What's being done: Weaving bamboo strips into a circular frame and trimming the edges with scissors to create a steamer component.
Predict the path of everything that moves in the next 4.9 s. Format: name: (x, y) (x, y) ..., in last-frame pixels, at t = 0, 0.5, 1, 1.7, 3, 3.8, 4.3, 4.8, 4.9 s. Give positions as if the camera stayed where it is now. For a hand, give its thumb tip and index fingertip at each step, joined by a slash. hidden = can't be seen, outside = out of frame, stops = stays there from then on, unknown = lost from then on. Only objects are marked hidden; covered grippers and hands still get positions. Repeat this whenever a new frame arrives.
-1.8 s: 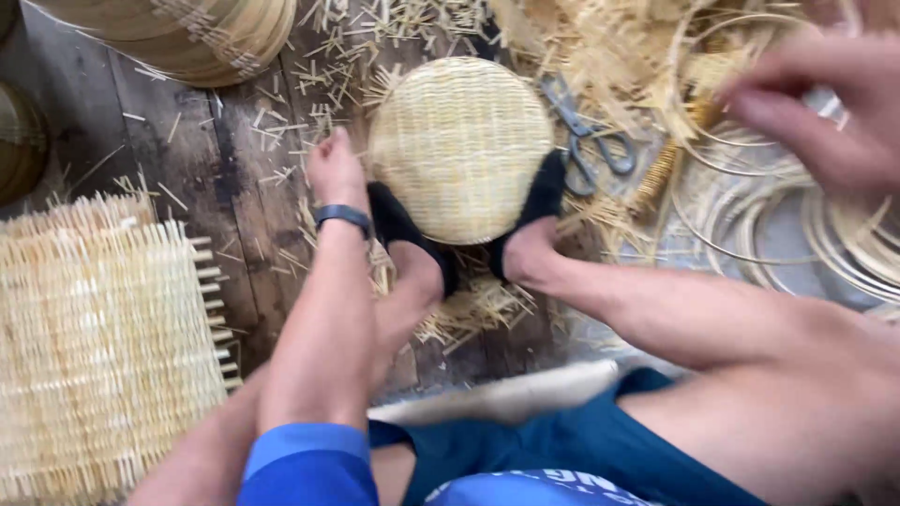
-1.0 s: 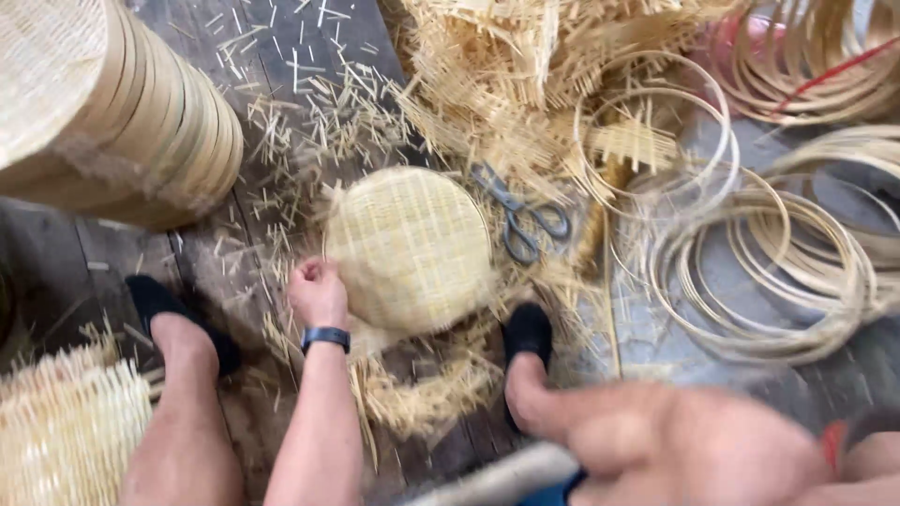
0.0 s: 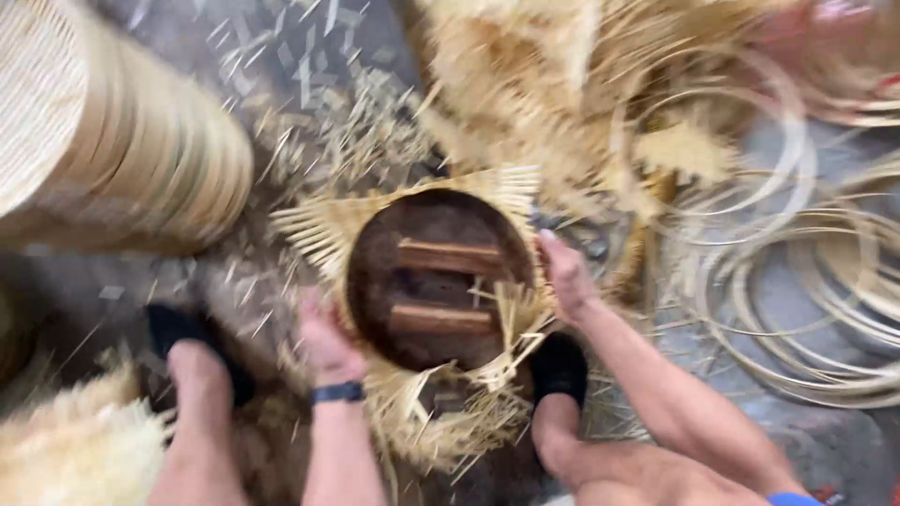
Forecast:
round woven bamboo tray: (439, 277) (413, 281) (439, 278) (425, 282) (440, 281) (449, 289) (440, 286) stops
dark round wooden mold: (440, 280) (419, 281) (440, 281) (430, 285) (435, 283) (440, 292) (431, 289) stops
large grey scissors: (579, 242) (579, 242) (579, 242) (590, 280) (522, 232) (501, 221) (495, 221) (506, 222) (529, 226)
left hand: (306, 293)/(317, 280) (438, 289)/(364, 299) (433, 304)/(384, 270) (471, 298)/(442, 249) (470, 308)/(455, 251) (460, 328)/(475, 277) (482, 313)/(460, 299) (476, 324)/(455, 314) (461, 324)/(441, 322)
right hand: (548, 239)/(531, 232) (435, 282)/(395, 235) (458, 283)/(448, 250) (589, 312)/(605, 301) (545, 241)/(560, 228) (516, 231)/(530, 208) (507, 222)/(526, 212) (524, 223)/(530, 205) (550, 229)/(555, 222)

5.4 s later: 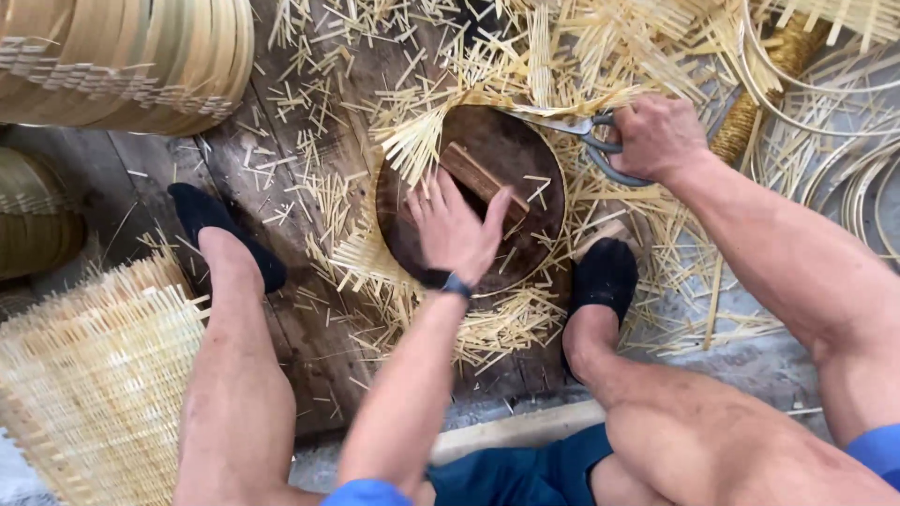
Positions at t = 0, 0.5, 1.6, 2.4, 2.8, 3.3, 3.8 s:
round woven bamboo tray: (470, 198) (467, 209) (469, 219) (461, 216) (471, 222) (472, 230) (468, 234)
dark round wooden mold: (470, 198) (466, 209) (469, 219) (460, 217) (469, 222) (471, 230) (464, 234)
large grey scissors: (588, 128) (575, 134) (563, 139) (549, 135) (563, 141) (545, 145) (548, 146)
left hand: (504, 192)/(434, 167) (518, 220)/(450, 167) (487, 276)/(501, 192) (500, 198)/(474, 172) (526, 227)/(508, 197) (535, 253)/(518, 223) (534, 274)/(515, 254)
right hand: (604, 144)/(629, 135) (569, 140)/(600, 137) (595, 120)/(584, 128) (561, 151)/(585, 115) (578, 148)/(605, 130) (565, 162)/(596, 129) (579, 162)/(592, 137)

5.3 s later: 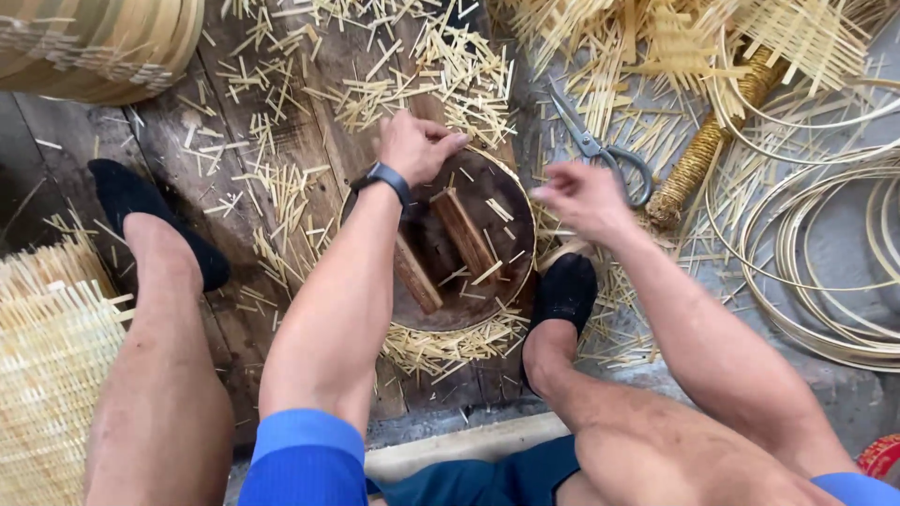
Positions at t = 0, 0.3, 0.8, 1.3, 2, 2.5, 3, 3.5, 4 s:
round woven bamboo tray: (439, 238) (435, 235) (429, 229) (432, 233) (436, 194) (433, 174) (415, 156) (480, 147) (482, 169)
dark round wooden mold: (439, 238) (439, 238) (439, 238) (439, 238) (439, 238) (422, 195) (440, 197) (522, 195) (506, 223)
left hand: (466, 136)/(444, 135) (469, 145)/(452, 143) (357, 168)/(348, 174) (351, 195)/(335, 191) (365, 250)/(358, 263) (405, 270)/(398, 275) (366, 240)/(332, 231) (426, 161)/(407, 132) (405, 178)/(387, 113)
right hand: (537, 197)/(545, 175) (519, 198)/(526, 197) (516, 221)/(522, 216) (518, 225)/(524, 221) (528, 216)/(532, 203) (527, 200)/(533, 202) (418, 207)/(449, 150) (455, 202)/(453, 164) (498, 245)/(507, 179)

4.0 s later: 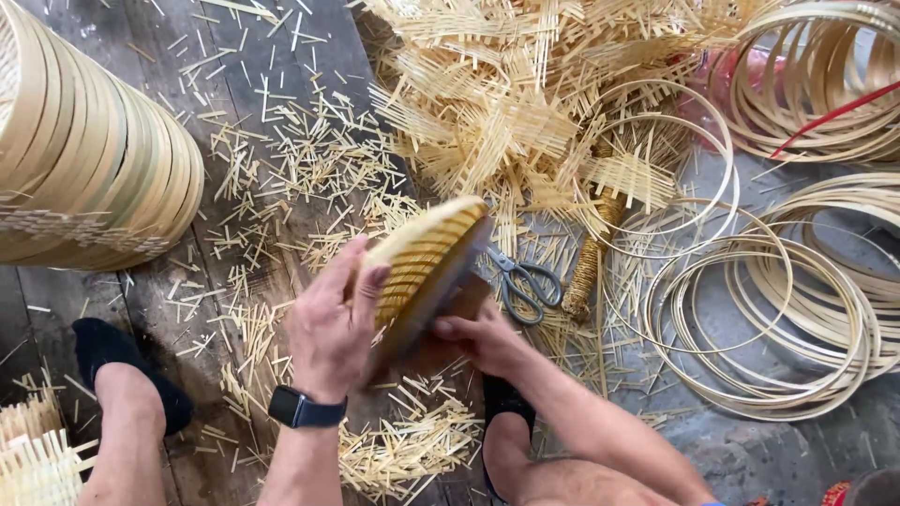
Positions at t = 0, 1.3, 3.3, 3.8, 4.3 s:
round woven bamboo tray: (419, 267) (353, 281) outside stops
dark round wooden mold: (439, 298) hidden (369, 302) stops
square woven bamboo mat: (39, 475) (39, 475) (39, 475) (45, 440) (52, 401)
left hand: (368, 269)/(353, 238) (456, 337)/(428, 301) unknown
right hand: (441, 325)/(443, 281) (457, 348)/(458, 344) (468, 360)/(469, 350) (469, 359)/(472, 348) (473, 328)/(471, 320)

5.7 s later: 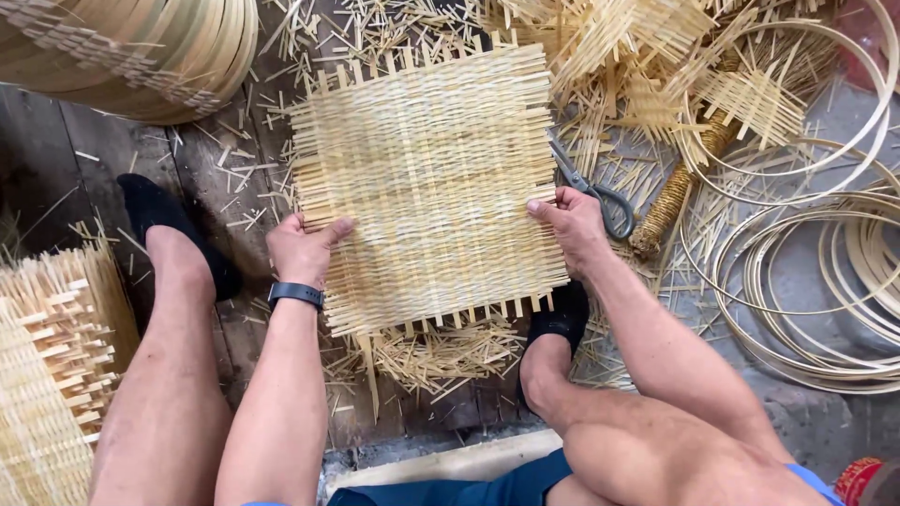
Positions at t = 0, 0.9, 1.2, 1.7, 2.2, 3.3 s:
square woven bamboo mat: (426, 190) (459, 189) stops
thin bamboo hoop: (790, 112) (835, 98) outside outside (506, 120) (465, 176)
left hand: (350, 220)/(334, 213) (467, 308)/(477, 219) (473, 291)/(468, 205) (509, 256)/(488, 198) (302, 129)/(342, 145) (362, 203)/(350, 178)
right hand: (529, 205)/(534, 199) (769, 188)/(762, 183) outside/(891, 195) outside (829, 220)/(890, 114) (570, 174)/(574, 160)

